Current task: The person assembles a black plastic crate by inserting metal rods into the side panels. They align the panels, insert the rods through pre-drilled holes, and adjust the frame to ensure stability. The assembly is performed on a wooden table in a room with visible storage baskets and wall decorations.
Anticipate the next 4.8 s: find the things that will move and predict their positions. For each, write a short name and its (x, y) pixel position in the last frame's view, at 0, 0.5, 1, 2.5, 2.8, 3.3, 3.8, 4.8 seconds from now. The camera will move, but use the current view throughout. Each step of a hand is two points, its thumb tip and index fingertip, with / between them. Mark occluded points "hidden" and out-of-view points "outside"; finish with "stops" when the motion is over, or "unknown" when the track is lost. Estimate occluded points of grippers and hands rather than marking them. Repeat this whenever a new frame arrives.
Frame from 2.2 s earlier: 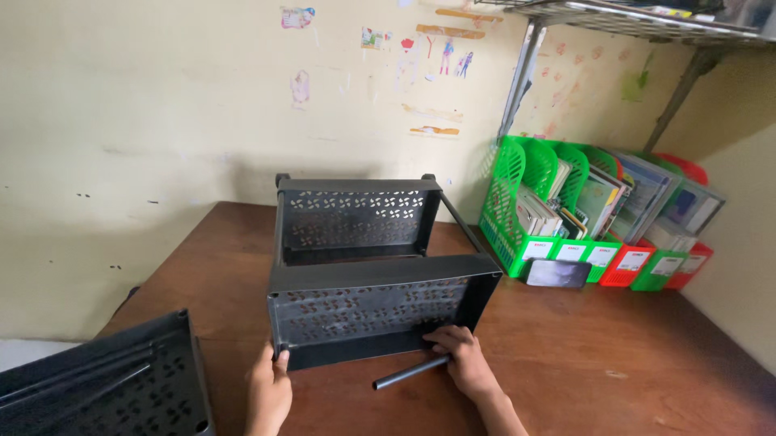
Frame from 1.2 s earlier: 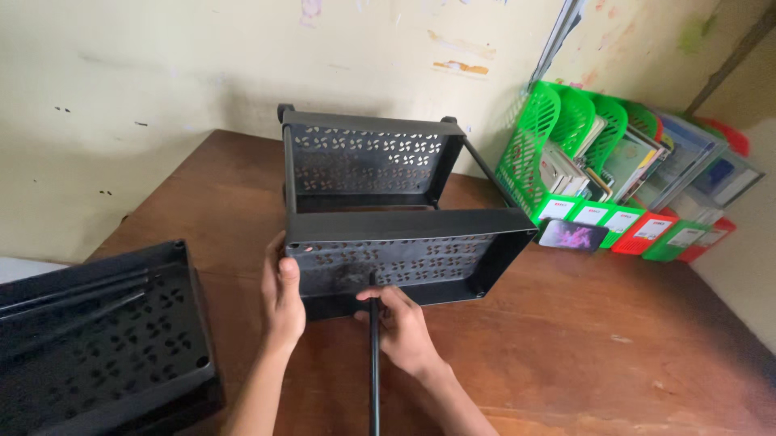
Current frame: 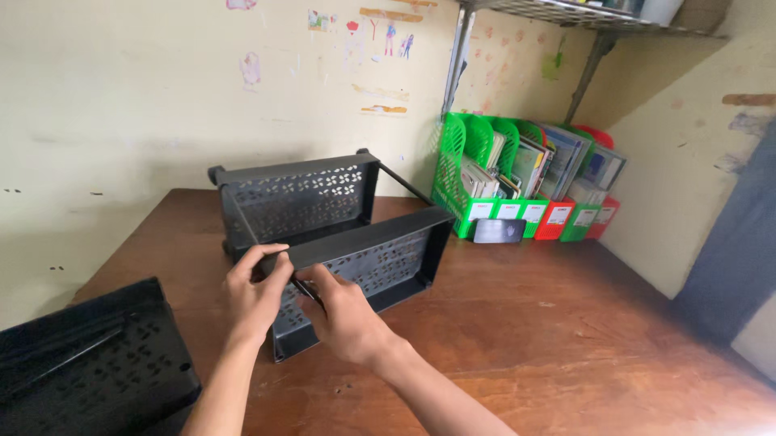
black plastic wheeled crate frame: (333, 242) (321, 247) (293, 244) (278, 228) (276, 229) (275, 221) (270, 219) (267, 227)
black metal rod: (325, 303) (422, 311) (432, 307) (382, 294) (375, 304) (361, 290) (369, 305) (374, 301)
left hand: (287, 253)/(286, 243) (325, 276)/(318, 234) (334, 304)/(345, 247) (327, 284)/(334, 234) (312, 284)/(323, 234) (302, 278)/(311, 232) (297, 275)/(286, 226) (294, 279)/(283, 233)
right hand: (298, 302)/(299, 275) (360, 303)/(359, 283) (375, 299)/(377, 280) (357, 280)/(355, 265) (343, 298)/(338, 273) (328, 288)/(326, 267) stops

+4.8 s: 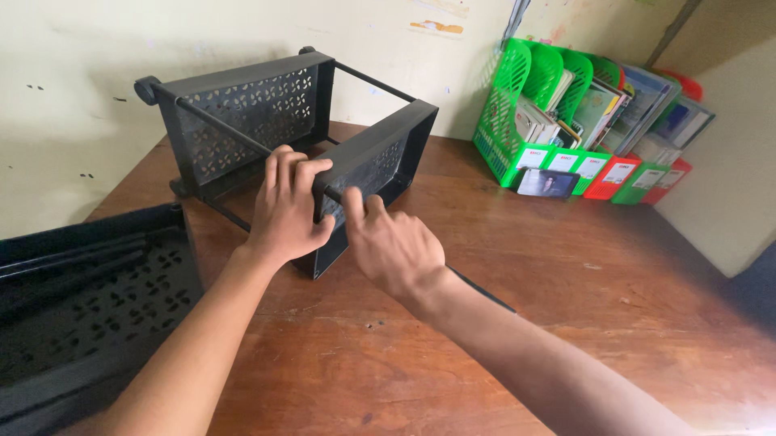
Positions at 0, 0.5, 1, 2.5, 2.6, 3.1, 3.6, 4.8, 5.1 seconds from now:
black metal rod: (415, 248) (400, 235) (404, 239) (405, 239) (405, 238) (408, 238) (404, 234) (405, 236) (396, 232)
left hand: (327, 214)/(321, 161) (329, 211)/(323, 159) (324, 209)/(320, 161) (314, 202)/(317, 157) (316, 201)/(317, 156) (318, 201)/(318, 155) (317, 202)/(315, 155) (324, 190)/(316, 154) (323, 195)/(318, 154)
right hand: (364, 229)/(362, 205) (360, 199)/(355, 200) (379, 236)/(383, 215) (364, 208)/(355, 224) (370, 207)/(358, 232) (372, 234)/(367, 196) (368, 206)/(364, 234) (317, 198)/(340, 189) (326, 198)/(322, 185)

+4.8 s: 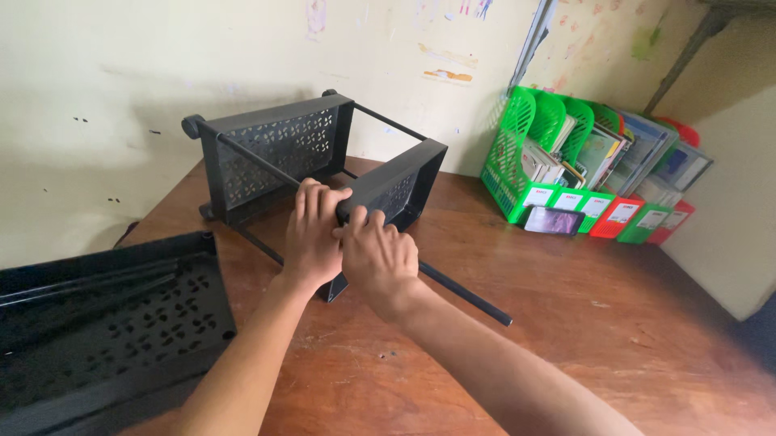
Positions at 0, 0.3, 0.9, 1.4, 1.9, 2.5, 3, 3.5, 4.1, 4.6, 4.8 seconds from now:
black plastic wheeled crate frame: (321, 179) (321, 179) (322, 182) (329, 182) (325, 186) (325, 188) (330, 183) (325, 179) (329, 175) (282, 169) (281, 171)
black metal rod: (424, 269) (415, 264) (420, 272) (414, 264) (426, 270) (417, 268) (422, 267) (422, 266) (427, 262) (428, 213) (431, 210)
left hand: (348, 221)/(344, 188) (347, 227)/(346, 189) (344, 238)/(343, 192) (355, 233)/(350, 194) (345, 231)/(347, 195) (341, 230)/(349, 195) (343, 232)/(348, 195) (344, 232)/(343, 189) (362, 229)/(347, 185) (368, 217)/(345, 172) (366, 217)/(345, 174)
right hand: (343, 229)/(364, 222) (350, 229)/(346, 217) (343, 237)/(369, 239) (345, 208)/(366, 248) (375, 252)/(401, 252) (375, 246)/(400, 258) (381, 232)/(399, 265) (370, 246)/(395, 248) (440, 290)/(441, 252) (433, 220)/(449, 216) (434, 215)/(451, 213)

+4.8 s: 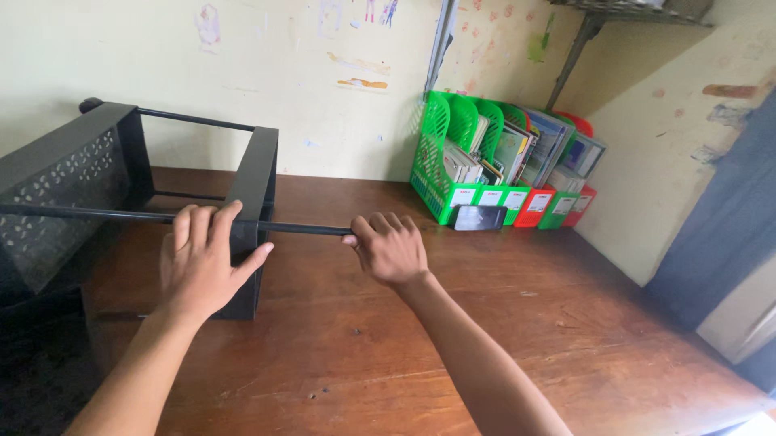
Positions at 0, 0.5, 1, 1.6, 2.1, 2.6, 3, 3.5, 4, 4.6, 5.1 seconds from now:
black plastic wheeled crate frame: (148, 212) (173, 201) (171, 208) (156, 209) (156, 212) (155, 213) (147, 216) (155, 214) (154, 213) (152, 216) (139, 215)
left hand: (267, 249)/(234, 205) (259, 245)/(234, 207) (256, 250)/(232, 208) (259, 248)/(240, 205) (261, 253)/(242, 208) (264, 249)/(239, 207) (256, 255)/(234, 206) (254, 249)/(239, 207) stops
right hand: (343, 237)/(362, 231) (347, 241)/(360, 243) (342, 242)/(363, 236) (344, 239)/(360, 239) (333, 245)/(365, 238) (326, 236)/(352, 247) (284, 244)/(297, 225) (300, 237)/(327, 239) (294, 239)/(329, 238) (269, 245)/(275, 228) (249, 219)/(269, 223)

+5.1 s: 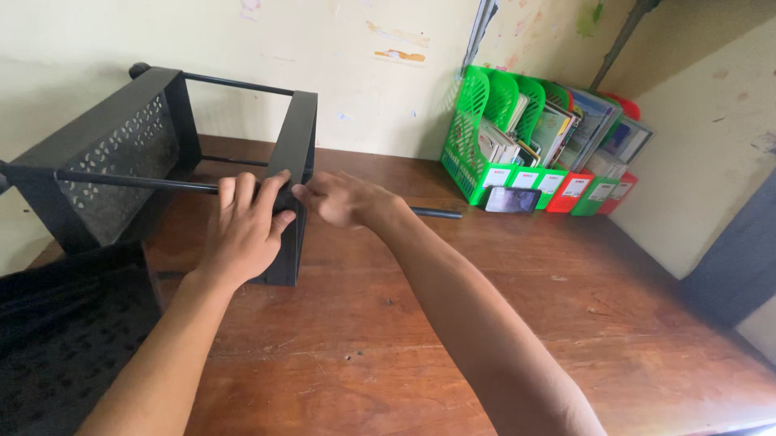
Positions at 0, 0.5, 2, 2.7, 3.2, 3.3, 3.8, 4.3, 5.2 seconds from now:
black plastic wheeled crate frame: (194, 177) (187, 180) (196, 185) (202, 184) (215, 180) (220, 185) (252, 185) (251, 187) (295, 173)
black metal rod: (381, 206) (378, 210) (380, 214) (384, 217) (382, 217) (383, 220) (387, 238) (388, 236) (441, 191)
left hand: (293, 216)/(285, 174) (292, 214)/(284, 175) (300, 224)/(280, 177) (303, 221)/(288, 177) (302, 218)/(290, 173) (301, 219)/(290, 175) (307, 225)/(297, 178) (310, 237)/(266, 215) (214, 148)/(202, 144)
right hand: (292, 187)/(309, 193) (293, 200)/(323, 197) (331, 197)/(348, 218) (390, 220)/(403, 220) (385, 220)/(400, 231) (387, 218)/(402, 234) (394, 242)/(386, 239) (394, 243)/(388, 238) (434, 192)/(426, 188)

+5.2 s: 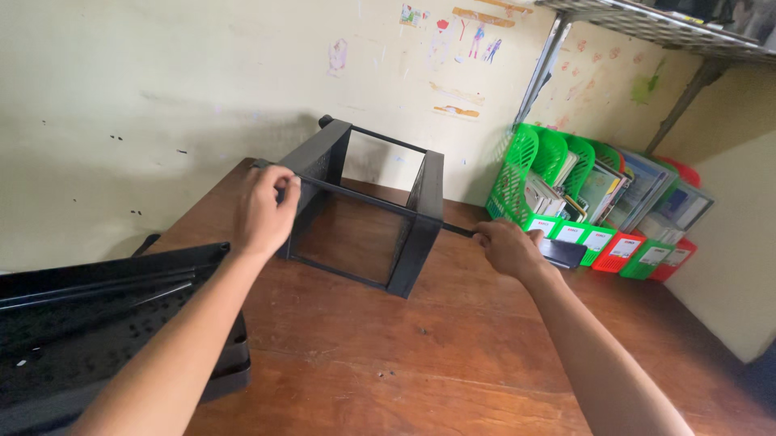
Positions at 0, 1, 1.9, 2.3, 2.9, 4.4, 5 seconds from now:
black plastic wheeled crate frame: (358, 208) (372, 188) (391, 207) (390, 207) (398, 191) (402, 158) (380, 184)
black metal rod: (487, 237) (512, 256) (496, 308) (499, 305) (489, 281) hidden (478, 218)
left hand: (297, 182)/(287, 178) (282, 195)/(260, 193) (303, 285)/(292, 278) (308, 279)/(288, 256) (349, 185)/(317, 154) (266, 185)/(295, 178) (310, 190)/(295, 185)
right hand: (480, 238)/(473, 233) (440, 224)/(456, 220) (444, 299)/(456, 295) (440, 294)/(450, 282) (474, 207)/(483, 194) (463, 241)/(464, 236) (448, 254)/(443, 248)

